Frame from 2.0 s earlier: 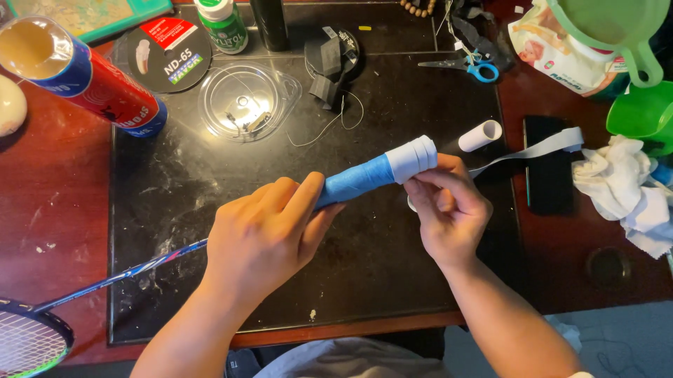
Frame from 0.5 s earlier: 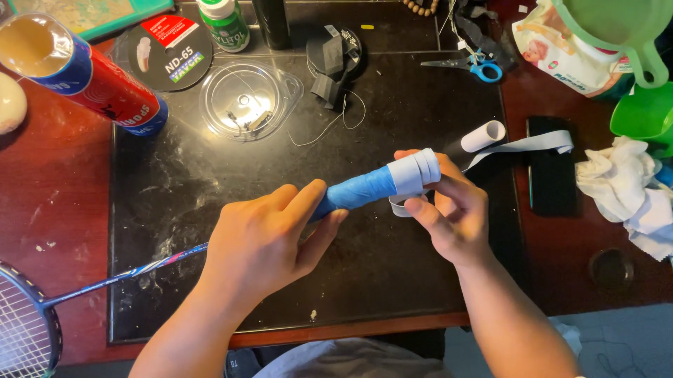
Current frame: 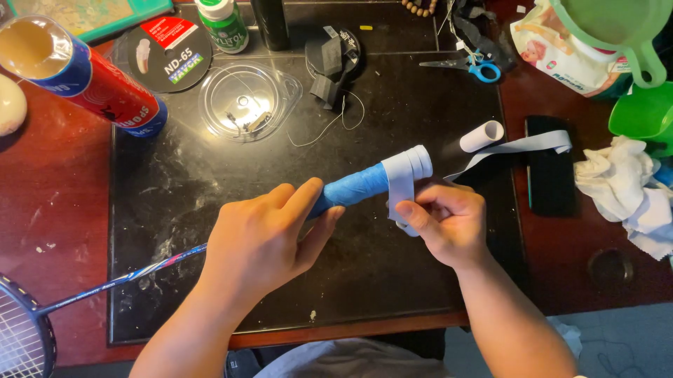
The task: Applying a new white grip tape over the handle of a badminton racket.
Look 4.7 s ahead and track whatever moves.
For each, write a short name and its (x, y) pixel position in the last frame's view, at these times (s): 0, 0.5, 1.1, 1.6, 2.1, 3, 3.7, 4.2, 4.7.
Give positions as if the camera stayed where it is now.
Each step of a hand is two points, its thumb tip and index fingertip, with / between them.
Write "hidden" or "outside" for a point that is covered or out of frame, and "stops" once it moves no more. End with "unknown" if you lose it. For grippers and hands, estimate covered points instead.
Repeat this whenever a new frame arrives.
badminton racket with blue handle: (336, 193) (333, 191) (339, 197) (337, 194) (344, 209) (347, 194) (337, 201) stops
white grip tape: (403, 178) (400, 176) (413, 180) (403, 178) (416, 188) (445, 171) (430, 177) stops
left hand: (336, 214)/(316, 189) (332, 211)/(311, 184) (337, 216)/(317, 195) (335, 215)/(315, 192) (341, 230)/(307, 227) (330, 219)/(324, 185) (325, 214)/(308, 192) (325, 212)/(311, 194) (336, 224)/(314, 196)
right hand: (405, 210)/(411, 215) (396, 220)/(394, 218) (415, 201)/(401, 187) (403, 215)/(393, 217) (398, 212)/(395, 209) (435, 197)/(427, 186) (415, 198)/(402, 187) (409, 196)/(400, 188) (415, 193)/(410, 184)

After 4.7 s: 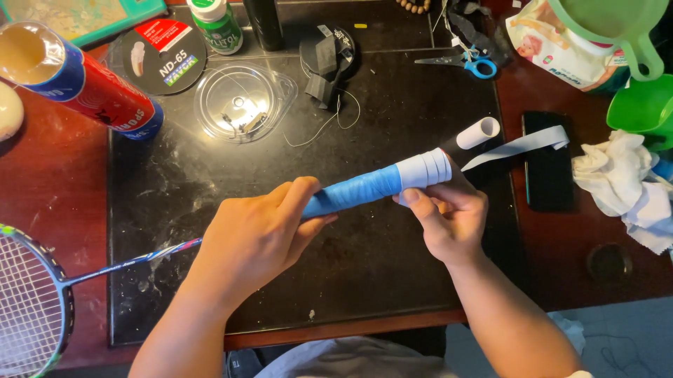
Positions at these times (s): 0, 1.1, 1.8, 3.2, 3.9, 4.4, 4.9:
badminton racket with blue handle: (334, 197) (337, 195) (335, 198) (340, 208) (320, 228) (310, 201) (320, 191)
white grip tape: (423, 171) (421, 174) (421, 175) (427, 167) (417, 142) (442, 187) (412, 170)
left hand: (330, 223)/(308, 195) (331, 220)/(312, 191) (328, 221)/(311, 191) (322, 228)/(315, 195) (293, 245)/(297, 203) (289, 221)/(282, 184) (305, 215)/(294, 186)
right hand: (410, 190)/(405, 181) (412, 199)/(408, 195) (409, 199)/(407, 193) (458, 150)/(441, 167) (446, 139)/(432, 118) (460, 151)/(445, 152) (412, 190)/(401, 184)

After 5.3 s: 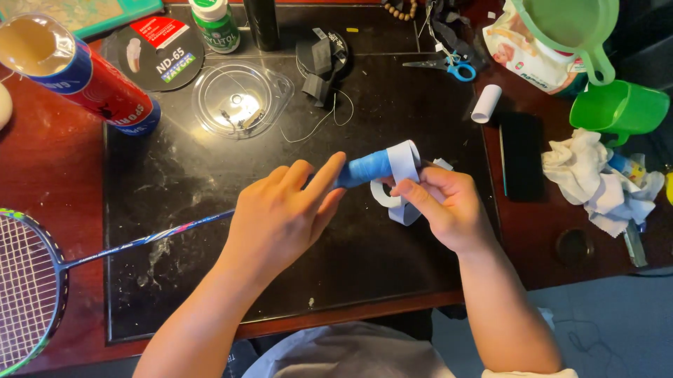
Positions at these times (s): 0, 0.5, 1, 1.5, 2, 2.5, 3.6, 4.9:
badminton racket with blue handle: (355, 172) (365, 177) (363, 174) (357, 176) (342, 176) (338, 172) (346, 186) (338, 178)
white grip tape: (404, 168) (413, 175) (415, 177) (411, 164) (402, 158) (400, 154) (408, 168) (400, 160)
left hand: (338, 196)/(338, 153) (341, 202)/(354, 167) (343, 195)/(353, 159) (336, 200)/(346, 158) (326, 202)/(323, 157) (316, 198)/(318, 165) (321, 216)/(324, 177) (333, 200)/(315, 182)
right hand: (405, 186)/(395, 187) (424, 178)/(402, 187) (422, 196)/(401, 205) (400, 177)/(394, 173) (388, 177)/(391, 176) (396, 177)/(387, 173) (383, 189)/(389, 174) (391, 178)/(395, 180)

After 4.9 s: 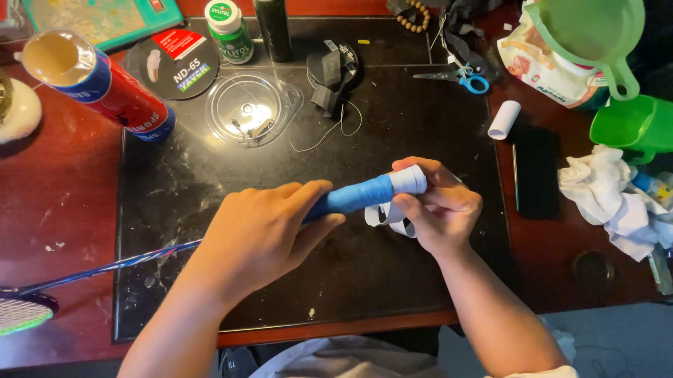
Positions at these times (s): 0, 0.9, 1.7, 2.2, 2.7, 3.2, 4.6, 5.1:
badminton racket with blue handle: (343, 200) (339, 195) (339, 188) (334, 181) (335, 189) (335, 192) (339, 191) (344, 198)
white grip tape: (407, 182) (406, 174) (401, 176) (409, 168) (414, 172) (416, 174) (423, 172) (426, 181)
left hand: (336, 222)/(320, 202) (326, 219)/(317, 183) (330, 205)/(315, 202) (320, 200)/(309, 172) (324, 209)/(311, 176) (325, 211)/(310, 182) (321, 214)/(316, 183) (326, 223)/(322, 179)
right hand: (397, 200)/(401, 201) (400, 197)/(399, 190) (396, 192)/(411, 198) (400, 184)/(407, 189) (404, 189)/(410, 191) (405, 190)/(412, 196) (413, 194)/(418, 189) (419, 203)/(416, 190)

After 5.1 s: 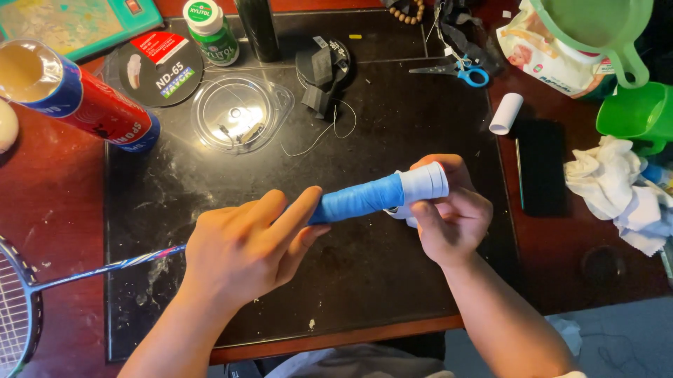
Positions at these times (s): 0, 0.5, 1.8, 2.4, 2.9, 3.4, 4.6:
badminton racket with blue handle: (336, 206) (334, 207) (327, 203) (327, 207) (328, 214) (323, 213) (335, 207)
white grip tape: (423, 184) (416, 181) (414, 174) (415, 179) (418, 188) (405, 183) (411, 175)
left hand: (320, 232)/(313, 188) (322, 231)/(311, 195) (311, 233)/(304, 198) (317, 227)/(301, 198) (314, 233)/(303, 206) (314, 236)/(302, 215) (328, 234)/(313, 198)
right hand: (415, 208)/(413, 194) (405, 199)/(411, 191) (406, 196)/(409, 196) (401, 204)/(408, 205) (400, 209)/(406, 206) (393, 204)/(405, 203) (403, 197)/(408, 192)

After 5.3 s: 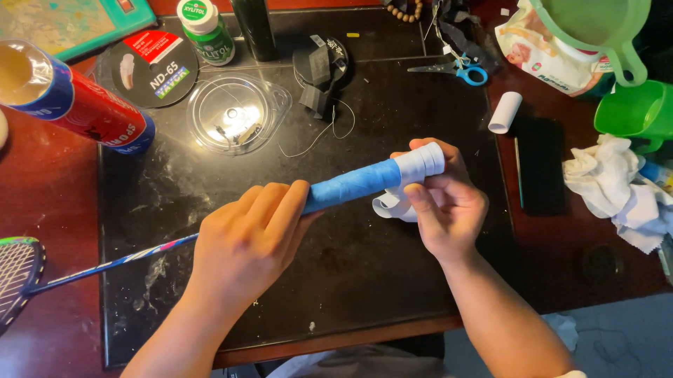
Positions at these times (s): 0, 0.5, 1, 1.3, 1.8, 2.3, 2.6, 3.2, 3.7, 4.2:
badminton racket with blue handle: (326, 193) (325, 203) (324, 208) (324, 217) (332, 199) (329, 196) (322, 204) (319, 224) (320, 203) (324, 197)
white grip tape: (417, 166) (420, 176) (420, 178) (421, 184) (417, 169) (419, 166) (416, 176) (413, 192) (412, 170) (417, 167)
left hand: (313, 216)/(302, 183) (316, 223)/(298, 193) (317, 230)/(299, 201) (318, 238)/(297, 211) (324, 220)/(309, 190) (322, 217)/(305, 184) (318, 225)/(298, 192) (318, 248)/(282, 249) (303, 235)/(294, 196) (309, 219)/(299, 187)
right hand: (406, 187)/(402, 176) (406, 200)/(414, 198) (405, 202)/(417, 203) (401, 202)/(406, 189) (408, 187)/(408, 185) (409, 198)/(413, 193) (408, 209)/(412, 205) (395, 209)/(402, 204) (400, 190)/(394, 184) (407, 192)/(407, 192)

